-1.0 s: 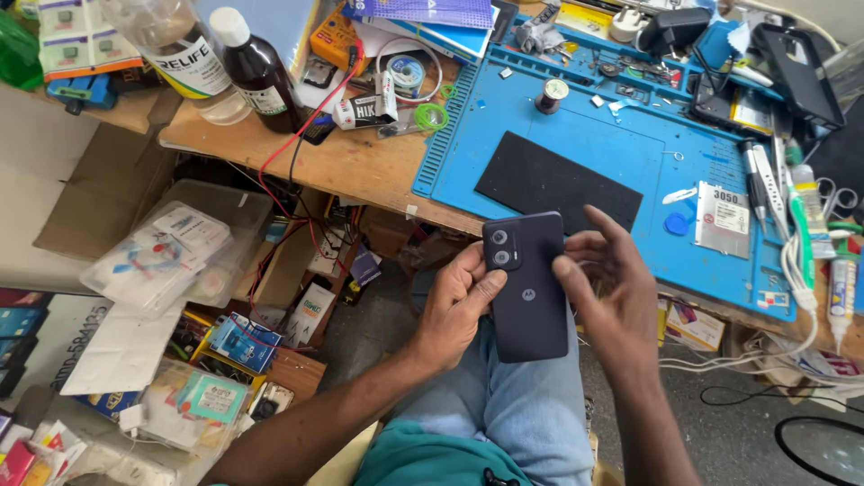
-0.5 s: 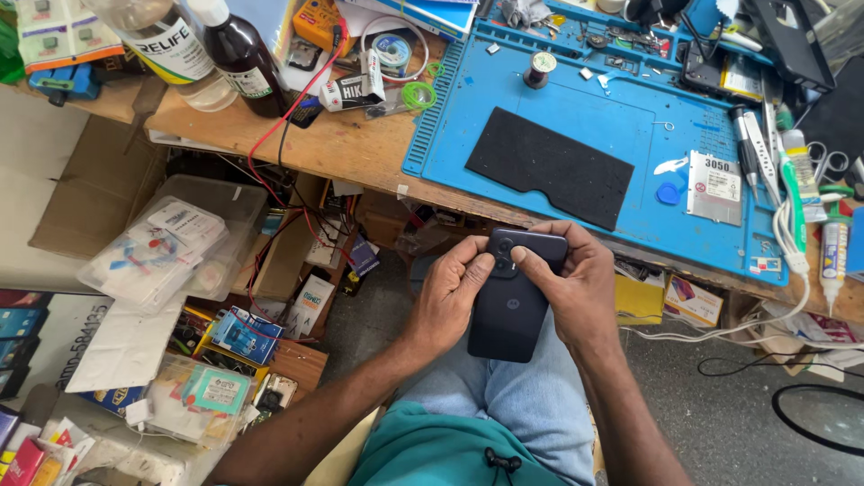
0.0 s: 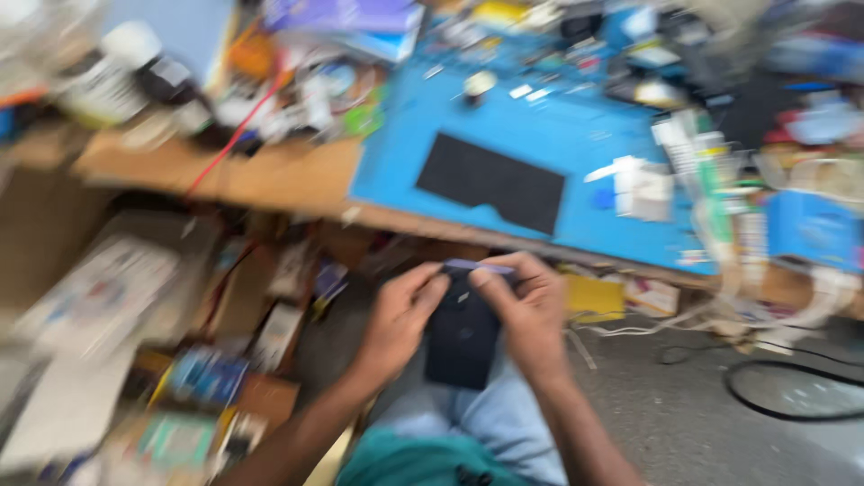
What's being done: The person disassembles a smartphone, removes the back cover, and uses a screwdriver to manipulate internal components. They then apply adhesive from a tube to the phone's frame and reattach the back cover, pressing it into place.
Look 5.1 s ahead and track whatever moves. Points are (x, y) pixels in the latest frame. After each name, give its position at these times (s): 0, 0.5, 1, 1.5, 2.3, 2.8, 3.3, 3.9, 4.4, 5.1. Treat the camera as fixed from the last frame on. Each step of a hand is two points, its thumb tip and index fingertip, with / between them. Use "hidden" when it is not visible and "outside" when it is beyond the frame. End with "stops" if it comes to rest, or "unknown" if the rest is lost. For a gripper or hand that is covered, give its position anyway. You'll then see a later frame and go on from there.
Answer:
dark blue Motorola smartphone: (464, 327) (388, 294) (355, 306) (360, 295) (420, 337) (433, 360) (410, 350) (424, 352) (450, 371) (457, 380)
small grey cloth: (463, 32) (463, 32) (463, 32) (508, 19) (439, 278) (452, 312) (475, 375) (460, 377) (483, 322) (472, 327)
left hand: (444, 281)/(455, 275) (364, 266)/(356, 251) (332, 295)/(317, 263) (338, 284)/(321, 249) (415, 324)/(408, 284) (442, 348)/(448, 314) (396, 330)/(390, 297) (427, 331)/(422, 308) (461, 344)/(456, 322) (466, 345)/(471, 330)
right hand: (478, 277)/(480, 269) (673, 135)/(684, 128) (486, 20)/(487, 10) outside/(526, 7) (435, 271)/(435, 257) (450, 307)/(443, 291) (487, 366)/(487, 353) (461, 355)/(462, 347) (483, 318)/(483, 306) (461, 329)/(467, 314)

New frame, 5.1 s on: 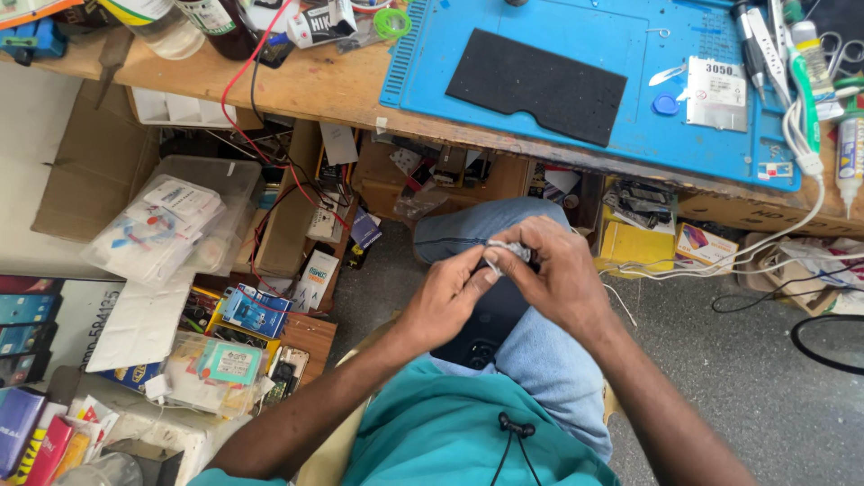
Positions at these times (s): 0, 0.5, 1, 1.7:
dark blue Motorola smartphone: (489, 308) (489, 310) (487, 313) (474, 263)
small grey cloth: (506, 254) (528, 260) (518, 264) (505, 284)
left hand: (499, 273)/(505, 261) (485, 279)/(508, 261) (485, 297)/(499, 278) (476, 269)/(465, 239)
right hand: (495, 255)/(501, 241) (527, 261)/(526, 240) (521, 267)/(518, 248) (511, 281)/(511, 278)

